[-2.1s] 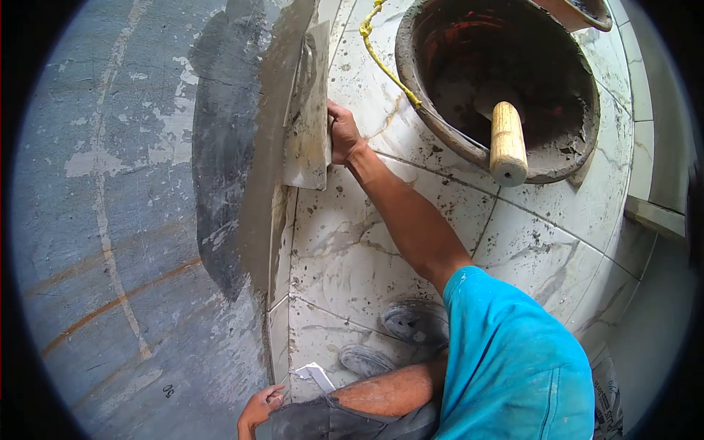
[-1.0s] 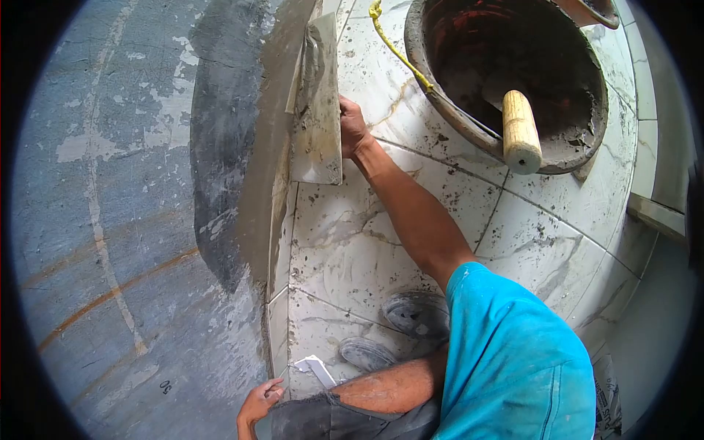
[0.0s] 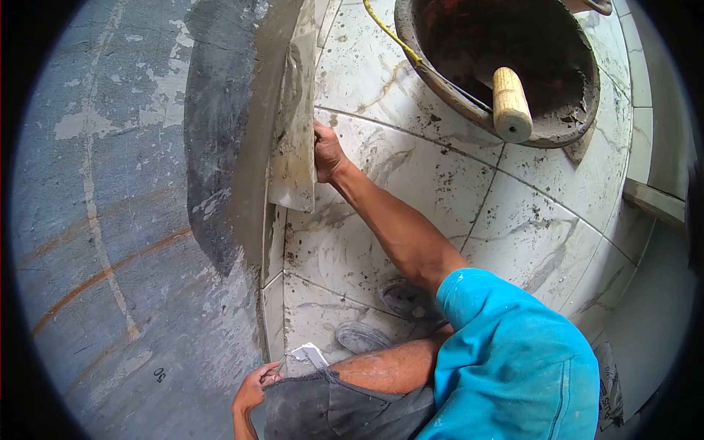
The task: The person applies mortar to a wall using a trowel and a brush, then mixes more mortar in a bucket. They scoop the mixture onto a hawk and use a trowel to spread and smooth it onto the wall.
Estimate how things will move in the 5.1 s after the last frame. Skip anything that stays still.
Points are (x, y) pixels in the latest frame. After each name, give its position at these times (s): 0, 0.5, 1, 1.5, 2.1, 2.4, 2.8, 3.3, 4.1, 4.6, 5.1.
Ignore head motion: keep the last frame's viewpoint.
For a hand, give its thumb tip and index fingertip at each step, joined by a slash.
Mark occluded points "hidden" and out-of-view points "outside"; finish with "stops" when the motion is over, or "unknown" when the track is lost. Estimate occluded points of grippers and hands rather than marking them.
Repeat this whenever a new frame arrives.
flat rectangular plastering trowel: (294, 123) (291, 142) (290, 170) (289, 184) (287, 202) (286, 209) (285, 228) (283, 252) (283, 290) (290, 314) (328, 158)
left hand: (274, 376)/(278, 366) (274, 375)/(279, 366) (279, 380)/(279, 368) (279, 383)/(280, 370) (280, 384)/(281, 371) (280, 385)/(283, 370) (281, 385)/(282, 372) (282, 389)/(281, 375) (280, 393)/(279, 378) (280, 391)/(279, 377) (278, 383)/(280, 372)
right hand: (305, 116)/(286, 121) (301, 135)/(283, 139) (299, 163)/(281, 170) (299, 182)/(281, 185) (293, 205)/(281, 204) (294, 212)/(282, 211) (295, 230)/(279, 232) (291, 249)/(279, 256) (288, 287)/(285, 297) (292, 309)/(295, 320) (346, 154)/(324, 160)

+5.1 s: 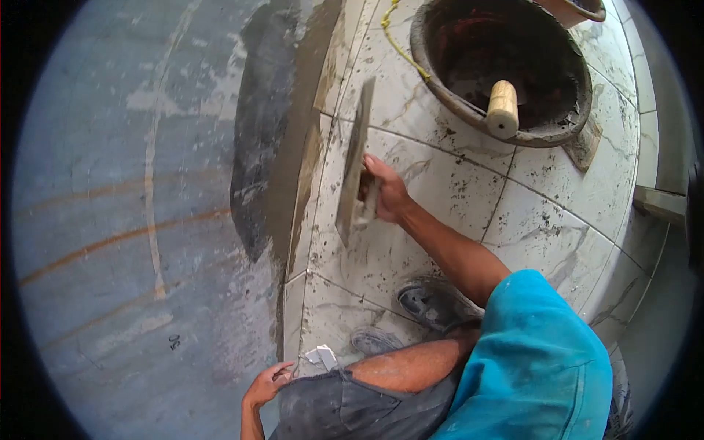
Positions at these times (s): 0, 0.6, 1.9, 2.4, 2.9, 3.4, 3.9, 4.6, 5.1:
flat rectangular plastering trowel: (355, 163) (354, 65) (332, 133) (326, 166) (320, 205) (313, 238) (314, 276) (326, 253) (295, 230)
left hand: (289, 373)/(292, 364) (283, 374)/(285, 365) (286, 374)/(289, 367) (287, 373)/(287, 364) (287, 373)/(288, 363) (286, 374)/(287, 363) (285, 374)/(286, 362) (274, 357)/(281, 340) (282, 375)/(288, 359)
right hand: (371, 160)/(352, 164) (363, 57)/(346, 57) (340, 127)/(322, 129) (333, 161)/(318, 164) (327, 202)/(311, 208) (319, 231)/(309, 245) (318, 271)/(314, 280) (334, 253)/(322, 250) (295, 231)/(291, 221)

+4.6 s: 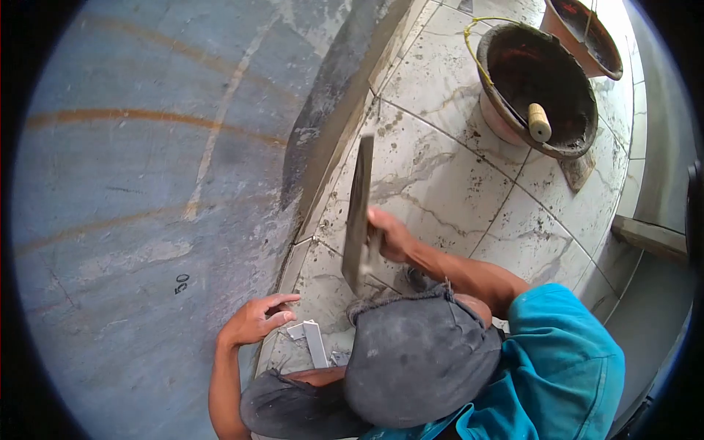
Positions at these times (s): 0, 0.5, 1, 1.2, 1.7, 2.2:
flat rectangular plastering trowel: (359, 213) (326, 189) (364, 197) (375, 158) (353, 194) (335, 223)
left hand: (291, 316)/(296, 299) (287, 340)/(293, 323) (314, 343)/(323, 335) (310, 316)/(318, 307) (298, 335)/(299, 328) (297, 337)/(298, 329)
right hand: (370, 213)/(352, 212) (329, 188)/(320, 180) (370, 204)/(359, 196) (390, 152)/(374, 159) (358, 186)/(343, 193) (342, 212)/(332, 229)

